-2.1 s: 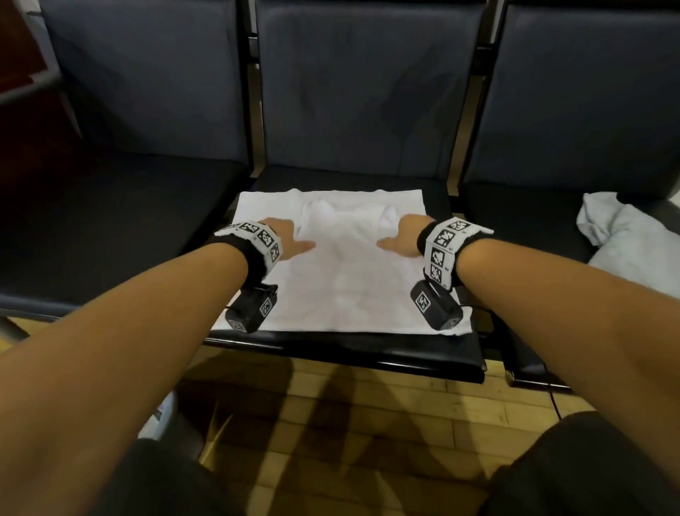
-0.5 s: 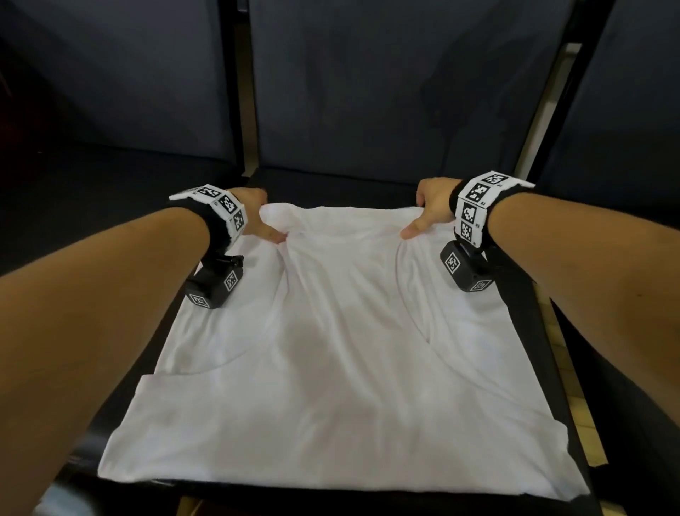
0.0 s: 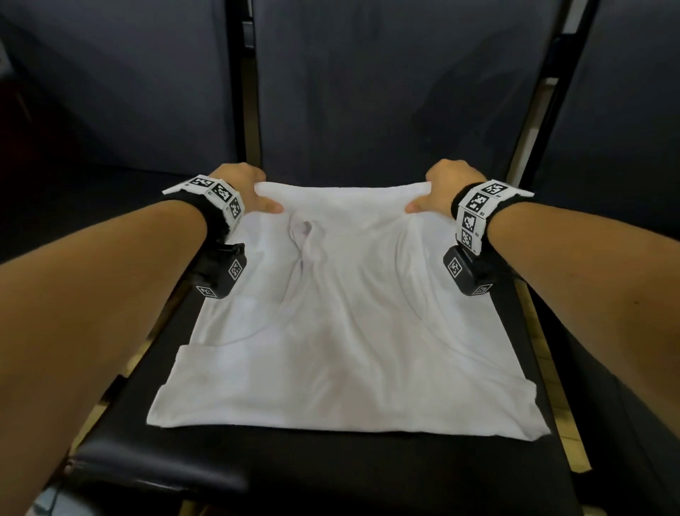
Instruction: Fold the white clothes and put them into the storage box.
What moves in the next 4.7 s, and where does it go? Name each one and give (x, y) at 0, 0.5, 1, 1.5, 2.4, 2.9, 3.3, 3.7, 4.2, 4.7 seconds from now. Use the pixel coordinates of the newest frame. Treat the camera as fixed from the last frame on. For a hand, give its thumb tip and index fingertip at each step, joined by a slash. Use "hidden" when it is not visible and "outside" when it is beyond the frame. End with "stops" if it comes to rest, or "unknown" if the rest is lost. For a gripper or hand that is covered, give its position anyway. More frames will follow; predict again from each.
white tank top: (348, 314) (338, 345) (338, 377) (331, 369) (330, 352) (313, 398) (401, 373) (385, 368) (363, 363) (157, 353)
left hand: (283, 207)/(260, 189) (232, 250)/(209, 258) (164, 376)/(198, 367) (221, 342)/(210, 326) (209, 344)/(186, 333) (280, 293)/(276, 275) (389, 277)/(378, 300) (325, 323)/(296, 318) (340, 305)/(322, 308) (42, 309)/(67, 287)
right hand: (404, 212)/(435, 201) (437, 265)/(479, 264) (516, 392)/(494, 389) (380, 369)/(398, 348) (303, 398)/(320, 337) (322, 305)/(320, 330) (414, 328)/(434, 337) (461, 368)/(472, 372) (409, 335)/(428, 339) (216, 280)/(223, 283)

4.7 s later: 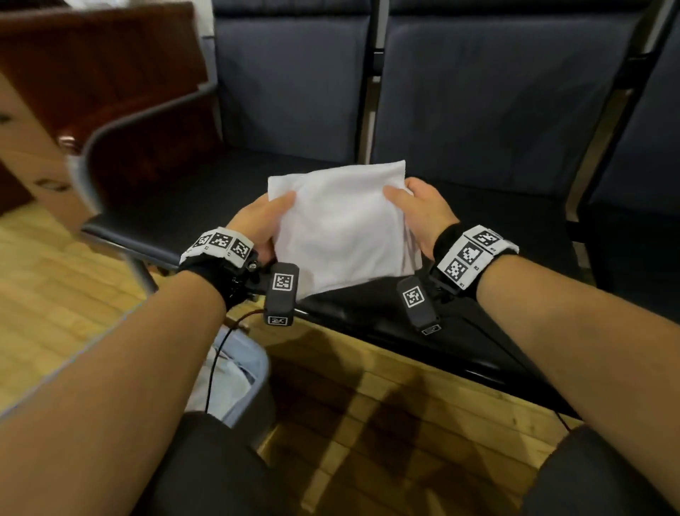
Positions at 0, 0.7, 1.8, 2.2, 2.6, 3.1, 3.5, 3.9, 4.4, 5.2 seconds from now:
white tank top: (342, 227) (178, 376) (179, 406) (178, 405) (184, 406) stops
folded gray garment: hidden outside (98, 482) (92, 483) (88, 496) (86, 508) (80, 494) (70, 509) (93, 507) (80, 495)
left hand: (293, 197)/(295, 194) (122, 374)/(128, 371) (108, 475)/(84, 488) (76, 486)/(62, 467) (125, 513)/(125, 493) outside (60, 482)/(55, 478) (51, 491)/(58, 478) (116, 495)/(105, 461) outside/(112, 481)
right hand: (383, 186)/(380, 194) (185, 335)/(194, 332) (162, 419)/(154, 371) (163, 417)/(158, 370) (165, 417)/(161, 372) (167, 419)/(162, 373) (167, 420)/(163, 374) (166, 420)/(161, 375) stops

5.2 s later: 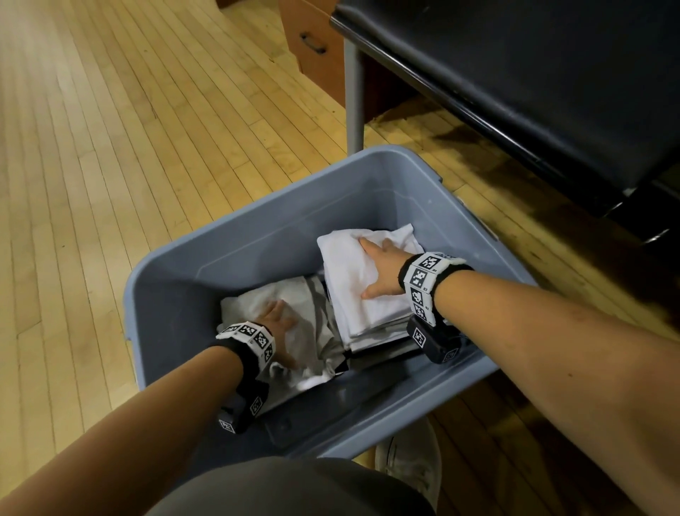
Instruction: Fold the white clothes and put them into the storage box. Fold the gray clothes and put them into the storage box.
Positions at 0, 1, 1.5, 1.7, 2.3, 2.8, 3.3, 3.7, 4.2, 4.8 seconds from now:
left hand: (297, 370)/(295, 317) outside unknown

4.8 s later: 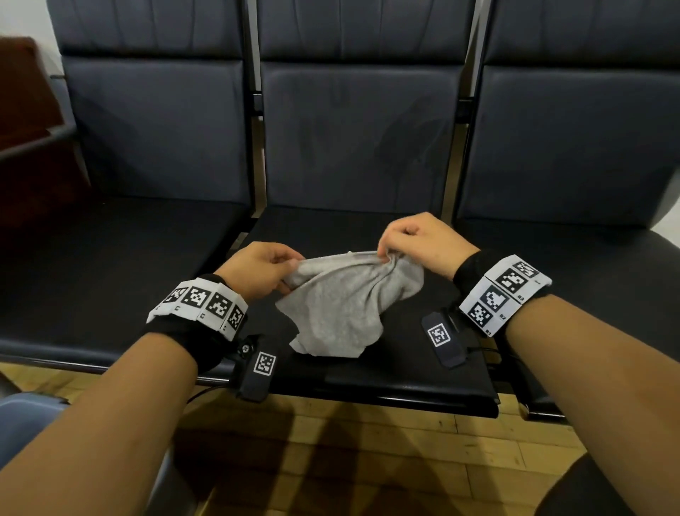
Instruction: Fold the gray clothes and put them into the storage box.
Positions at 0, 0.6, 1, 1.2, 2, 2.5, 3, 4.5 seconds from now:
gray tank top: (342, 300) (345, 294) (353, 307) (354, 295) (361, 67) (352, 268) (338, 292) (352, 319)
left hand: (300, 262)/(308, 267) (304, 238)/(306, 245) (314, 239)/(317, 244) (269, 240)/(271, 247) outside (264, 253)/(262, 269) (277, 299)/(258, 301) (243, 269)/(240, 271)
right hand: (380, 243)/(387, 260) (348, 255)/(381, 270) (379, 281)/(377, 284) (419, 273)/(411, 276) outside (376, 336)/(362, 322) (339, 298)/(343, 268) (364, 225)/(369, 225)

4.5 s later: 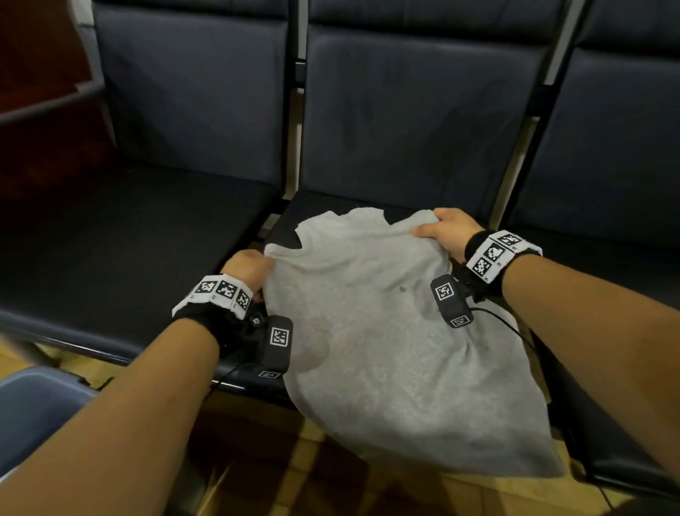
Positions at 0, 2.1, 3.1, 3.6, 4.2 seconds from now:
gray tank top: (388, 335) (422, 112) (379, 278) (380, 304) (371, 329)
left hand: (272, 264)/(267, 265) outside (334, 335)/(305, 270) (349, 315)/(307, 290) (323, 222)/(314, 202)
right hand: (411, 230)/(416, 229) outside (422, 323)/(446, 292) (429, 313)/(470, 321) (442, 224)/(439, 208)

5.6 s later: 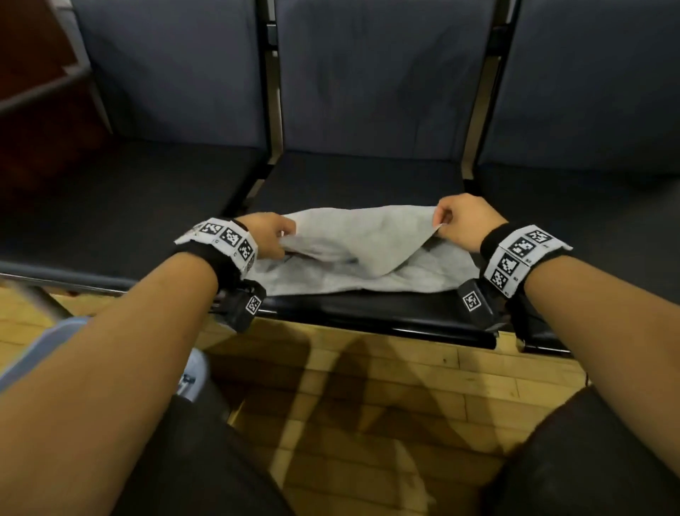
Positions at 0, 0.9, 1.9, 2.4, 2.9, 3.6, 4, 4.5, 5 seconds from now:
gray tank top: (356, 251) (354, 249) (356, 251) (348, 247) (327, 256) (369, 252) (373, 255) (371, 250) (362, 222)
left hand: (283, 254)/(287, 246) (319, 265)/(314, 262) (277, 246)/(246, 242) (260, 236)/(250, 235) (293, 195)/(300, 196) (328, 229)/(309, 228) (341, 225)/(316, 232) (350, 206)/(343, 207) (337, 180)/(350, 185)
right hand: (443, 228)/(437, 228) (390, 272)/(388, 255) (367, 258)/(375, 253) (333, 269)/(356, 243) (325, 222)/(330, 237) (406, 227)/(411, 229) (425, 239)/(433, 249) (393, 217)/(420, 219) (405, 174)/(399, 196)

